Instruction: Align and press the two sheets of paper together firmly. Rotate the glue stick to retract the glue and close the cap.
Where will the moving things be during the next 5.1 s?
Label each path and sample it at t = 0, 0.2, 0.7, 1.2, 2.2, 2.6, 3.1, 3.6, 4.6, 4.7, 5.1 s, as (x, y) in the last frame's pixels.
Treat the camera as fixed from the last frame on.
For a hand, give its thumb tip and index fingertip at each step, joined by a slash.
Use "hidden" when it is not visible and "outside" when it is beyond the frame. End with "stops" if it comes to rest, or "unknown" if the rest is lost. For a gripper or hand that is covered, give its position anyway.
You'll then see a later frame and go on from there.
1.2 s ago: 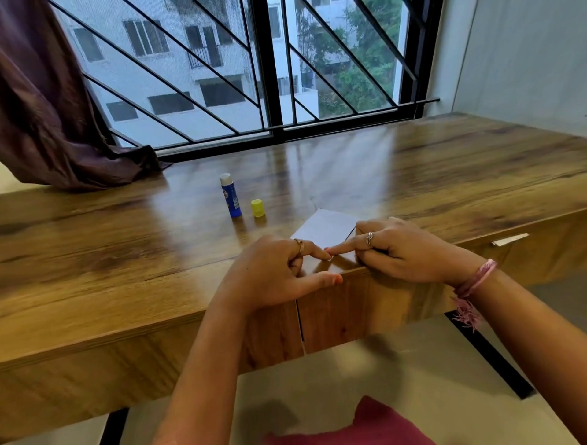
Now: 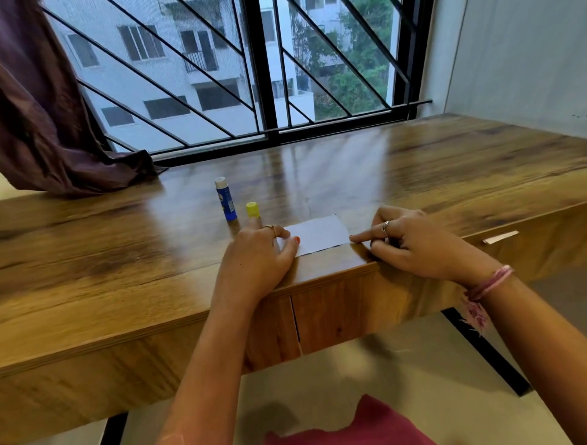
white paper sheets: (314, 236) (311, 241) (302, 243) (301, 242) (298, 240) (306, 224) (318, 199) (315, 199) (324, 194) stops
blue glue stick: (226, 200) (226, 200) (226, 200) (226, 200) (226, 200) (226, 200) (226, 200) (226, 200) (222, 191) (223, 181) (230, 169)
left hand: (299, 233)/(290, 228) (304, 235)/(284, 221) (333, 273)/(327, 253) (340, 281)/(338, 254) (330, 276)/(333, 253) (312, 246)/(306, 242) (287, 233)/(279, 247) (215, 217)/(203, 220) (236, 196)/(226, 190) (236, 188)/(226, 183) (235, 178)/(244, 167)
right hand: (367, 241)/(346, 236) (356, 253)/(334, 253) (354, 247)/(327, 245) (350, 248)/(326, 248) (344, 240)/(325, 239) (336, 229)/(318, 228) (333, 212)/(320, 205) (336, 211)/(324, 192) (263, 189)/(256, 184) (252, 193)/(251, 183) (243, 195)/(245, 211)

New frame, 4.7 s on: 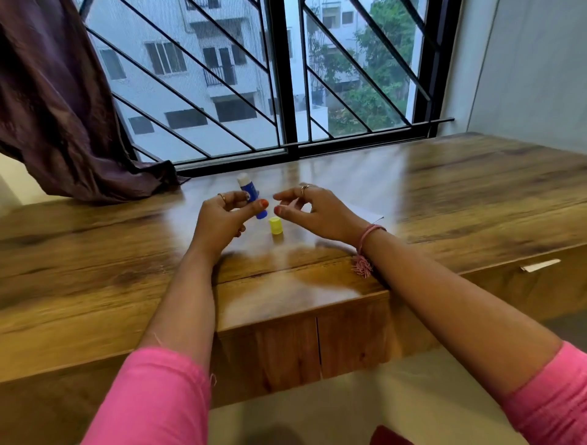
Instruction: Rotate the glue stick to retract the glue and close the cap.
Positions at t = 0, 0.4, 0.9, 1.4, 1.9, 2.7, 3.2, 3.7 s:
blue glue stick: (252, 196) (262, 186) (266, 192) (268, 192) (267, 194) (268, 207) (272, 205) (279, 208)
yellow glue cap: (276, 226) (276, 226) (276, 226) (276, 226) (276, 226) (292, 173) (274, 183) (281, 185)
left hand: (261, 202)/(251, 197) (263, 193)/(271, 182) (270, 195)/(270, 184) (272, 195)/(273, 185) (279, 198)/(265, 187) (279, 210)/(268, 200) (280, 206)/(276, 198) (287, 211)/(284, 202)
right hand: (278, 208)/(276, 198) (270, 211)/(270, 226) (268, 219)/(272, 221) (266, 220)/(269, 226) (265, 217)/(269, 211) (291, 174)/(300, 163) (270, 211)/(275, 171) (273, 233)/(280, 175)

